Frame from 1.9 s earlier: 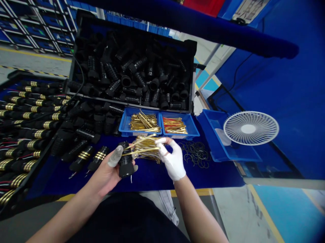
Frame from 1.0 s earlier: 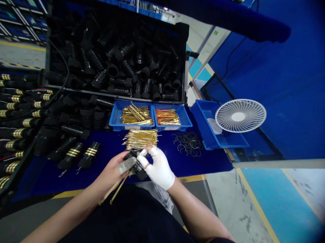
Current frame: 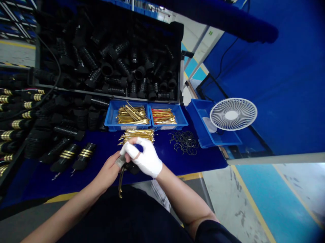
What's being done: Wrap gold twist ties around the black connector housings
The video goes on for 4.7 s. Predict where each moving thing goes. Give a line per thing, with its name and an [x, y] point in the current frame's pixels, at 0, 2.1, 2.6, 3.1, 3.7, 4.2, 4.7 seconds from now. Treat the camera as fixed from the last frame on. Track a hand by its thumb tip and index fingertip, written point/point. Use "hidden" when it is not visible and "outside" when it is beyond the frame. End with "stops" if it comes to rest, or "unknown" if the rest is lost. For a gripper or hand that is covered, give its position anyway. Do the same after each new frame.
black connector housing: [130, 163] hidden hidden [119, 148] [133, 151] [135, 158] [140, 158]
bunch of gold twist ties: [121, 179] [148, 140] [138, 146] [138, 138] [152, 149] [151, 147] [127, 177]
right hand: [122, 145]/[121, 155] [143, 151]/[146, 150] [137, 154]/[141, 157] [160, 136]/[155, 133] [143, 148]/[147, 152] [149, 149]/[147, 148] [148, 149]/[150, 154]

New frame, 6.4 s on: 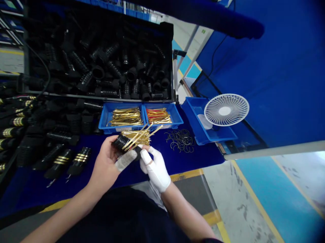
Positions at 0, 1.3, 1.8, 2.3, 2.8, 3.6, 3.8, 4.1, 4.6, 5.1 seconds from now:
black connector housing: [127, 146] [124, 154] [121, 149] [121, 149] [123, 152] [117, 131] [119, 132] [118, 133] [115, 137] [134, 159]
bunch of gold twist ties: [140, 137] [138, 140] [139, 140] [138, 140] [137, 139] [120, 124] [123, 126] [120, 128] [116, 134] [134, 157]
left hand: [128, 150]/[123, 139] [123, 148]/[120, 142] [132, 158]/[122, 142] [132, 158]/[122, 143] [125, 152]/[119, 141] [117, 120]/[118, 118] [123, 124]/[116, 119] [115, 123]/[118, 122] [120, 121]/[120, 126] [148, 166]/[141, 144]
right hand: [142, 151]/[137, 146] [128, 148]/[130, 145] [133, 148]/[138, 150] [130, 148]/[135, 148] [128, 147]/[134, 147] [126, 146]/[126, 134] [128, 139]/[123, 137] [125, 146]/[125, 128] [130, 156]/[126, 142] [171, 146]/[160, 150]

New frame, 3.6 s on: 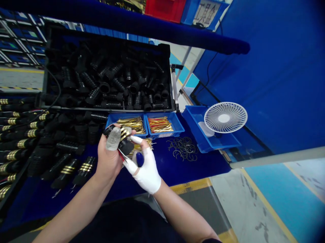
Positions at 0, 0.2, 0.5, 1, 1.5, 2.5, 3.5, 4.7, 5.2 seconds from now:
black connector housing: [121, 140] [123, 141] [122, 142] [119, 146] [137, 167] [136, 169] [133, 162] [145, 168] [147, 169]
bunch of gold twist ties: [124, 134] [127, 135] [123, 137] [120, 143] [136, 166] [136, 169] [134, 158] hidden [147, 167]
black rubber band: hidden hidden hidden hidden hidden hidden [176, 138] [150, 161] [148, 163]
left hand: [122, 130]/[122, 128] [127, 134]/[121, 129] [120, 132]/[122, 132] [123, 130]/[124, 135] [150, 174]/[144, 152] [147, 179]/[143, 160] [134, 154]/[140, 149] [147, 163]/[151, 149] [146, 153]/[161, 160]
right hand: [129, 154]/[129, 143] [131, 148]/[126, 145] [128, 154]/[128, 137] [132, 164]/[129, 151] [172, 154]/[162, 158] [172, 174]/[152, 186] [177, 138]/[174, 135] [146, 167]/[146, 155] [162, 159]/[161, 153]

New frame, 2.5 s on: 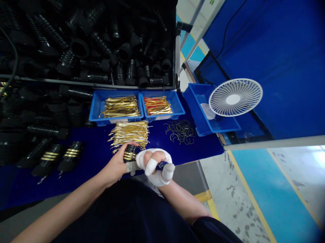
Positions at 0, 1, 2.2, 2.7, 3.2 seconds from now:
black connector housing: [130, 156] [125, 149] [139, 156] [141, 157] [146, 143]
bunch of gold twist ties: [129, 156] [126, 145] hidden [142, 155] [146, 142]
black rubber band: hidden [175, 121] [145, 148] [143, 150] [158, 142]
left hand: [142, 167]/[138, 145] [126, 141]/[134, 135] [141, 152]/[146, 134] [141, 139]/[158, 147] [156, 149]/[147, 127]
right hand: [171, 165]/[148, 175] [176, 121]/[174, 118] [140, 156]/[141, 141] [160, 144]/[158, 138] [167, 141]/[167, 141]

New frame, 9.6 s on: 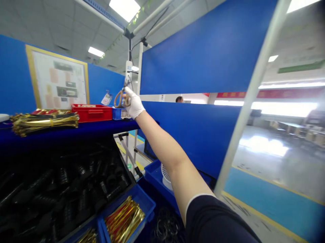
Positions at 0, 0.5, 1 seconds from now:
tan-handled scissors: [122, 97] [145, 157] outside

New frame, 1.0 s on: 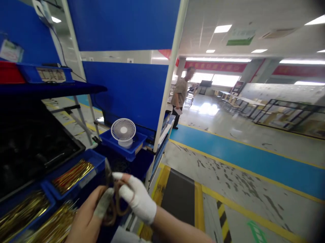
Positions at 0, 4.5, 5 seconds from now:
tan-handled scissors: [113, 194] [139, 166] [135, 164]
right hand: [121, 188]/[114, 175] [142, 167]/[145, 157] [153, 166]/[134, 165]

